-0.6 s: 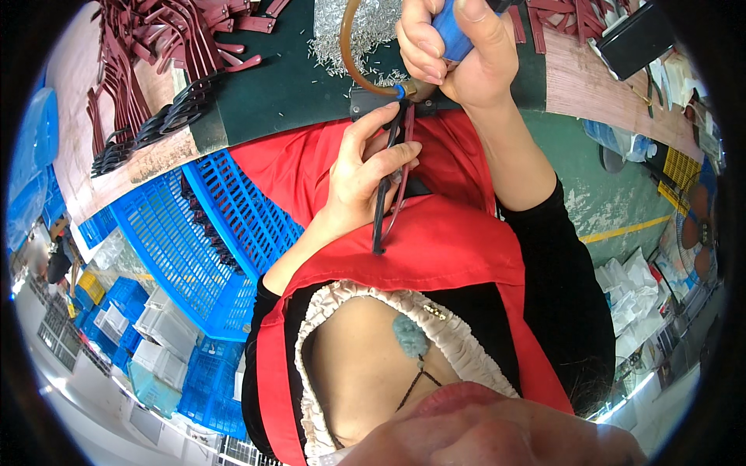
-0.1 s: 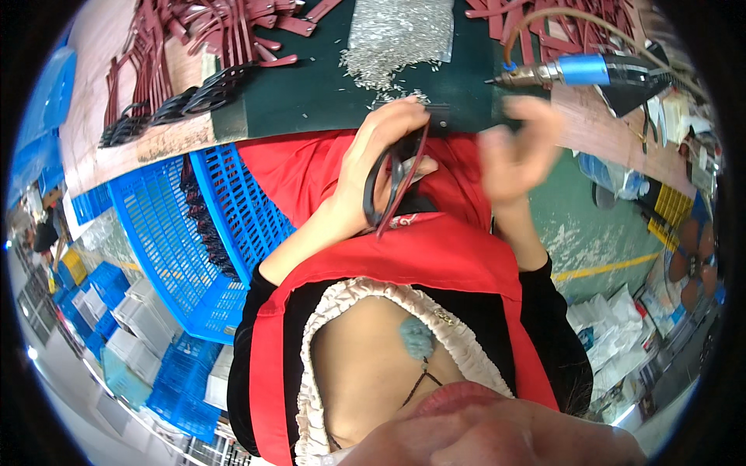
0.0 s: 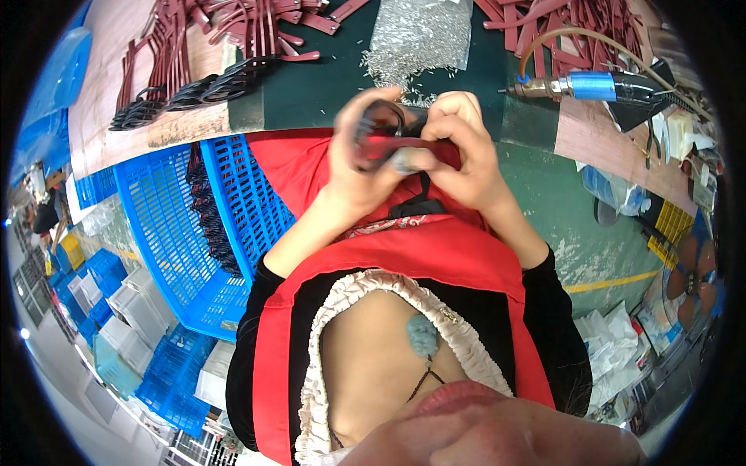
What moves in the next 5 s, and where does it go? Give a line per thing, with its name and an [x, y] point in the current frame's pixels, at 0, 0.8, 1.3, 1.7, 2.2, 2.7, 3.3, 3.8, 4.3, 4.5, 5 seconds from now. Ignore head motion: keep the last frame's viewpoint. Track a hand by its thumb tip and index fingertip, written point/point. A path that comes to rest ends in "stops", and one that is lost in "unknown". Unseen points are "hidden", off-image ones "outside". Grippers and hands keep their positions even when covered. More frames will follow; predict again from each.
black eyeglass frame with maroon arm: [380, 130] [322, 118] [252, 124] [319, 112] [378, 160] [410, 170] [411, 174] [391, 169] [419, 187] [420, 188] [408, 176]
maroon eyeglass temple arm: hidden hidden hidden hidden [442, 62] [487, 64] [472, 72] [355, 89] [471, 74] [461, 75] [404, 50]
left hand: [416, 154]/[378, 91] [286, 85]/[319, 63] [198, 114]/[224, 76] [237, 84]/[294, 45] [340, 88]/[389, 78] [394, 98]/[422, 94] [391, 97]/[415, 91] [370, 92]/[402, 97] [410, 105]/[434, 111] [411, 106]/[430, 108] [399, 103]/[430, 108]
right hand: [433, 158]/[428, 141] [337, 123]/[336, 95] [323, 7]/outside outside [440, 73]/[448, 74] [447, 89]/[450, 73] [437, 92]/[440, 81] [633, 105]/[648, 95] [440, 94]/[440, 82] [439, 95]/[440, 84] [622, 68]/[623, 56]

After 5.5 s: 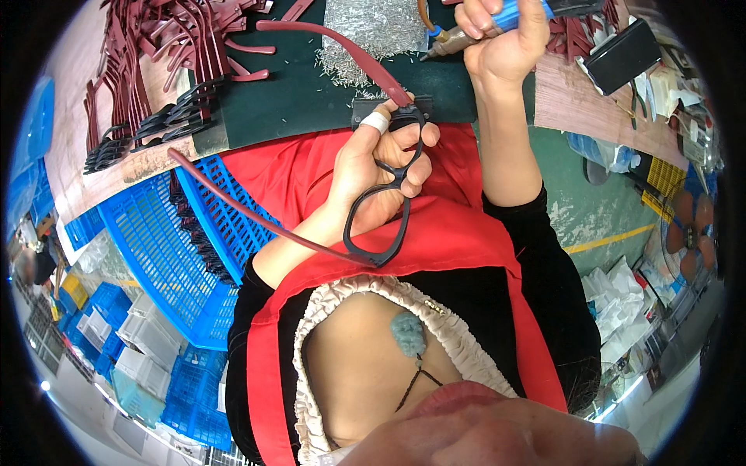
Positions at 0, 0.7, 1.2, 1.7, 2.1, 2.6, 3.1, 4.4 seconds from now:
blue and black power screwdriver: [516, 13] [529, 82] [566, 39] stops
black eyeglass frame with maroon arm: [399, 177] [395, 170] [391, 164] [369, 176] [325, 185] [322, 184] [133, 216] hidden
maroon eyeglass temple arm: [353, 49] [357, 54] [369, 28] [322, 33] [263, 114] [244, 118] [114, 148] hidden
left hand: [378, 107]/[415, 105] [391, 103]/[427, 114] [357, 86]/[414, 82] [324, 96]/[395, 104] [310, 120]/[340, 129] [280, 123]/[323, 123] [102, 219]/[117, 205] [92, 97]/[95, 90]
right hand: outside [576, 115]/[523, 42] [566, 34]/[571, 24] [394, 24]/[363, 18] [397, 73]/[377, 70] [388, 81]/[371, 78] [398, 81]/[381, 80] [533, 76]/[536, 67]

